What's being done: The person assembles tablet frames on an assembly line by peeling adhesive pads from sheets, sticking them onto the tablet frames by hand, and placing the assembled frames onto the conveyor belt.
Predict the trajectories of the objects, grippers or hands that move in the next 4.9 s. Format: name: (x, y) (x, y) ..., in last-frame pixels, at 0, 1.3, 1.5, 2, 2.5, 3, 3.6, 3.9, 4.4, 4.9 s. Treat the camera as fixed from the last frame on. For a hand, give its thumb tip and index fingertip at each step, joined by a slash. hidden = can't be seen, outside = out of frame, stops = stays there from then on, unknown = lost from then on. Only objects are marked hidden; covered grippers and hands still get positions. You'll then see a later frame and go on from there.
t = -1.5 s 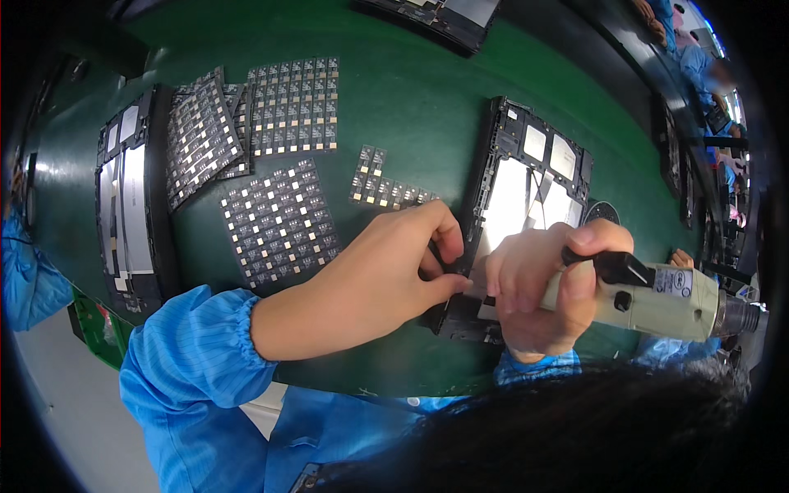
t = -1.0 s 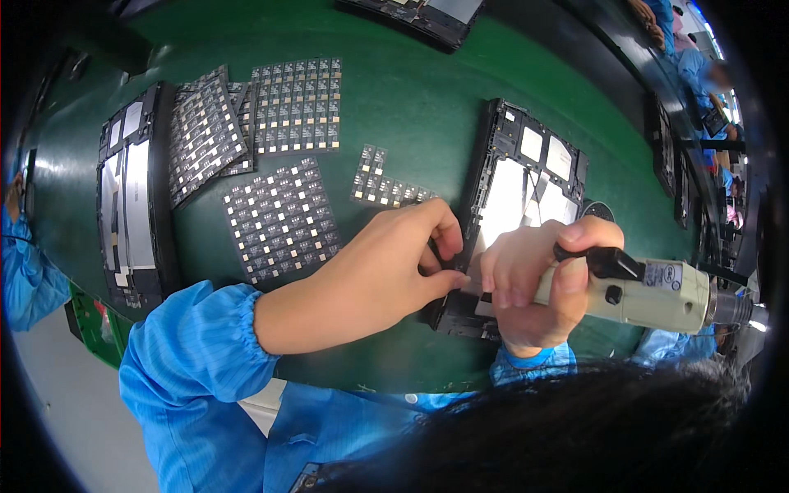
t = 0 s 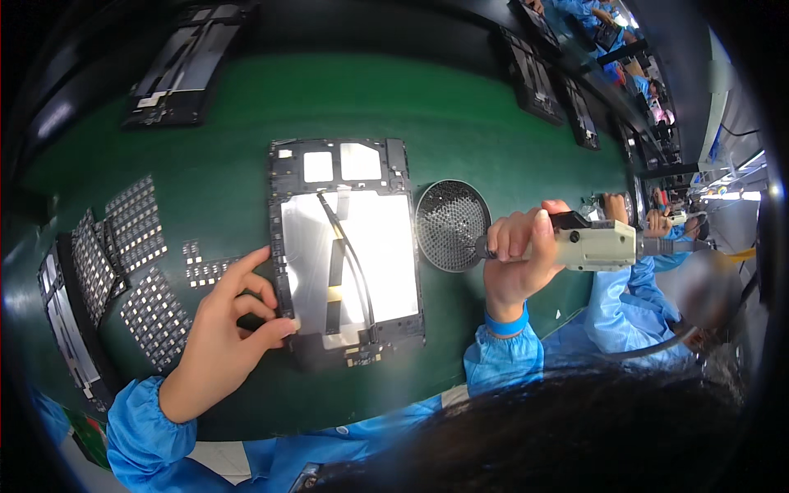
electric screwdriver: (582, 245) (487, 307) (396, 332) (375, 335) (406, 342) (590, 248) (571, 226) (568, 226) (478, 335) (335, 359)
black tablet frame with loose cable: (346, 250) (330, 237) (326, 235) (324, 239) (326, 238) (333, 247) (340, 242) (336, 242) (330, 242) (318, 236)
left hand: (290, 327)/(269, 256) (288, 300)/(271, 249) (288, 301)/(274, 248) (286, 309)/(273, 254) (285, 311)/(274, 254) (284, 323)/(264, 263) (279, 324)/(256, 261) (278, 322)/(254, 262) (288, 309)/(272, 264) (276, 307)/(265, 262)
right hand: (544, 215)/(543, 198) (432, 290)/(422, 239) (327, 337)/(337, 270) (322, 338)/(333, 266) (364, 343)/(362, 272) (561, 216)/(558, 196) (530, 197)/(529, 184) (525, 196)/(520, 184) (451, 342)/(432, 266) (304, 355)/(314, 281)

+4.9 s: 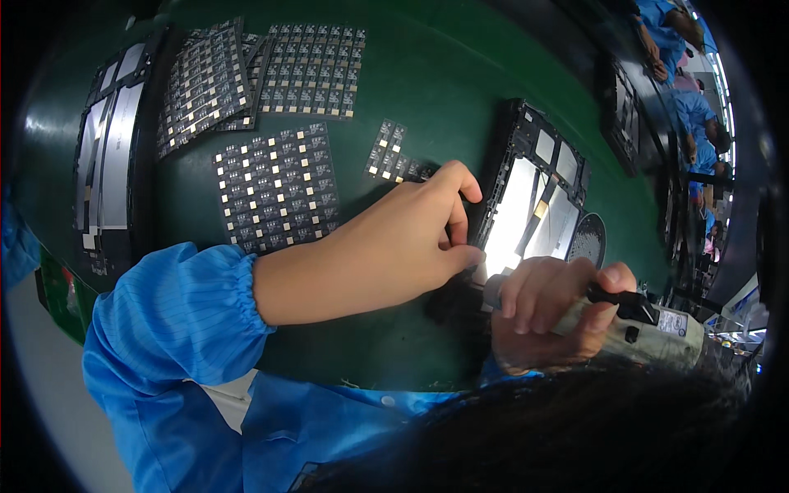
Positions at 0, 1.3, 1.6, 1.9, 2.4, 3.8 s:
electric screwdriver: (631, 330) (680, 300) (666, 306) stops
black tablet frame with loose cable: (528, 212) (533, 227) (503, 68) (475, 6) outside outside
black tablet frame with silver panel: (620, 117) (620, 117) (620, 117) (620, 117) (611, 96) (533, 255)
left hand: (460, 255)/(473, 205) (449, 313)/(469, 246) (518, 107)/(482, 65) (511, 22)/outside (587, 120)/(593, 88) (443, 352)/(451, 288)
right hand: (611, 322)/(608, 264) (671, 278)/(672, 255) (659, 279)/(661, 270) (657, 281)/(661, 269) (649, 280)/(654, 270) (660, 293)/(659, 268)

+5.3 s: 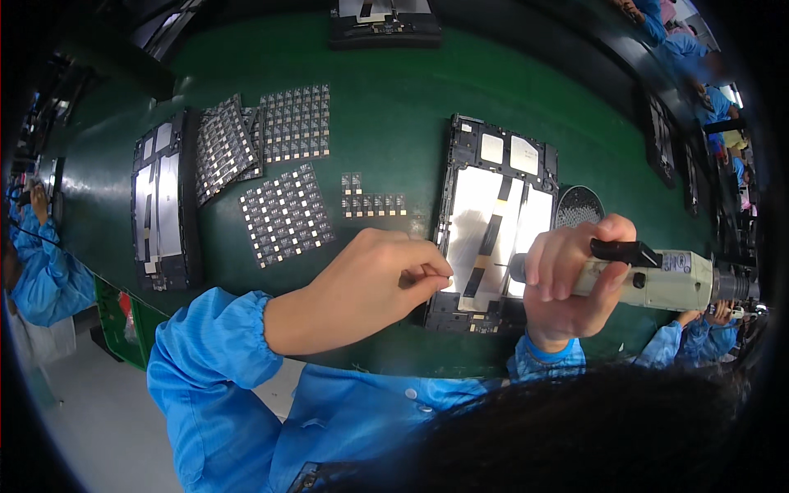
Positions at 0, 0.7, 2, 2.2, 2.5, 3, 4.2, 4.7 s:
electric screwdriver: (641, 276) (589, 276) (559, 269) (554, 273) (569, 276) (671, 264) (665, 251) (665, 249)
black tablet frame with silver panel: (496, 224) (496, 220) (493, 217) (493, 216) (495, 208) (490, 228) stops
left hand: (441, 285)/(440, 275) (439, 284)/(430, 257) unknown
right hand: (631, 270)/(602, 219) (548, 266)/(532, 220) (518, 261)/(506, 230) (500, 263)/(498, 235) (453, 253)/(474, 235) (646, 233)/(645, 220) (640, 220)/(638, 206) (641, 219)/(633, 209)

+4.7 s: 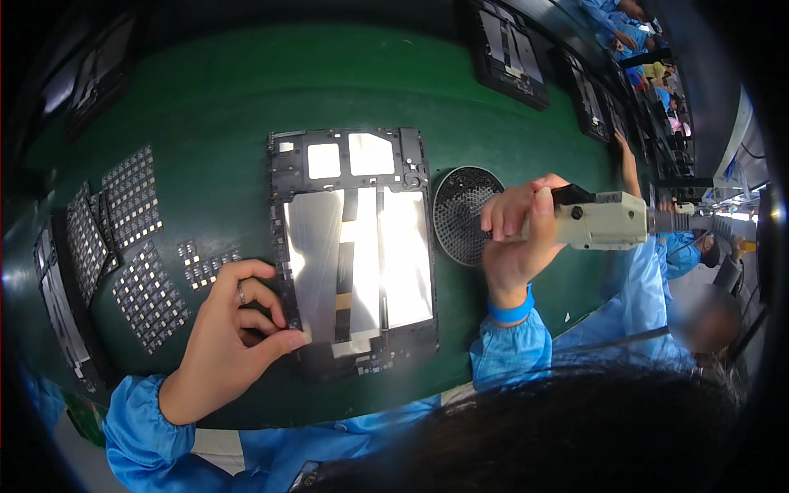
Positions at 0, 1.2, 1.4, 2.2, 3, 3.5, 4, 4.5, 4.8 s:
electric screwdriver: (589, 219) (369, 408) (375, 394) (435, 418) (490, 390) (455, 363) (486, 351) (556, 361) (500, 403)
black tablet frame with silver panel: (354, 250) (309, 260) (308, 257) (305, 264) (343, 244) (333, 254) (331, 254) (335, 261) (324, 264)
left hand: (298, 339)/(268, 277) (291, 316)/(278, 280) (290, 316)/(277, 278) (293, 323)/(278, 294) (312, 341)/(313, 328) (307, 343)/(305, 335) (312, 340)/(306, 330) (313, 342)/(310, 327) (309, 356)/(304, 343)
right hand: (546, 190)/(533, 179) (341, 415)/(344, 324) (344, 401)/(346, 313) (404, 419)/(389, 333) (392, 392)/(374, 317) (363, 379)/(351, 313) (391, 366)/(378, 307) (505, 341)/(463, 298) (444, 410)/(406, 325)

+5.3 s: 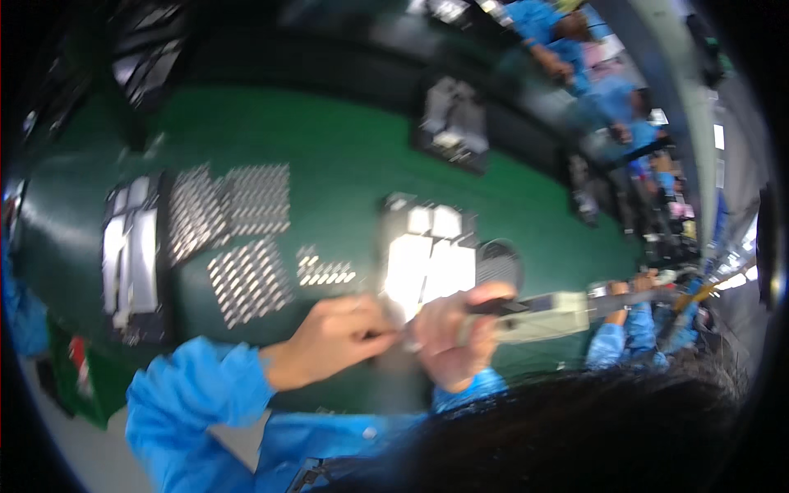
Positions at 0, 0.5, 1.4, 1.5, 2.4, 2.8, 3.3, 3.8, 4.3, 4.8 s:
electric screwdriver: (530, 318) (496, 303) (511, 307) (515, 311) (478, 318) (473, 318) (473, 316) (504, 302) (641, 313) (616, 274)
black tablet frame with silver panel: (425, 265) (409, 281) (416, 280) (413, 281) (409, 275) (409, 275) (411, 271) (428, 296) stops
left hand: (386, 342)/(387, 334) (379, 340)/(378, 332) (377, 370)/(379, 295) (368, 344)/(371, 291) (374, 326)/(367, 296) (373, 328)/(369, 297) (370, 323)/(366, 292) (366, 314)/(362, 294) unknown
right hand: (491, 325)/(477, 296) (458, 307)/(448, 285) (471, 304)/(461, 277) (480, 308)/(468, 282) (434, 324)/(423, 295) (427, 327)/(420, 298) (406, 324)/(409, 307) (452, 303)/(455, 286) (633, 297)/(625, 290) (599, 265)/(588, 251)

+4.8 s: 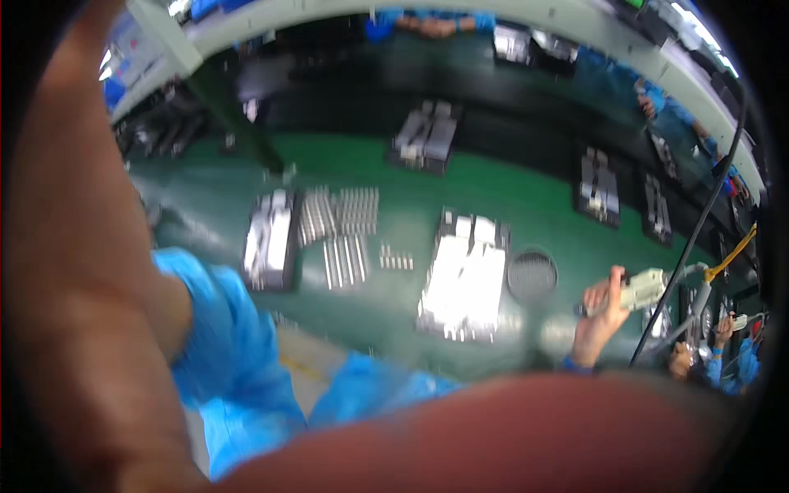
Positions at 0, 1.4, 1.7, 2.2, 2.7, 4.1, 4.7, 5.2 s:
electric screwdriver: (636, 291) (614, 316) (647, 318) (641, 313) (627, 311) (731, 389) (682, 334) (684, 356)
black tablet frame with silver panel: (465, 276) (490, 178) (491, 152) stops
black tablet frame with silver panel: (425, 136) (425, 136) (425, 136) (435, 138) (489, 249) (496, 268) stops
left hand: (286, 217)/(116, 6) (476, 221)/(483, 192) (381, 181)/(377, 133) (376, 146)/(380, 147) (444, 298)/(435, 271) unknown
right hand: (616, 279)/(611, 268) (601, 300)/(596, 292) (626, 310)/(625, 307) (624, 298)/(623, 292) (603, 290)/(608, 285) unknown

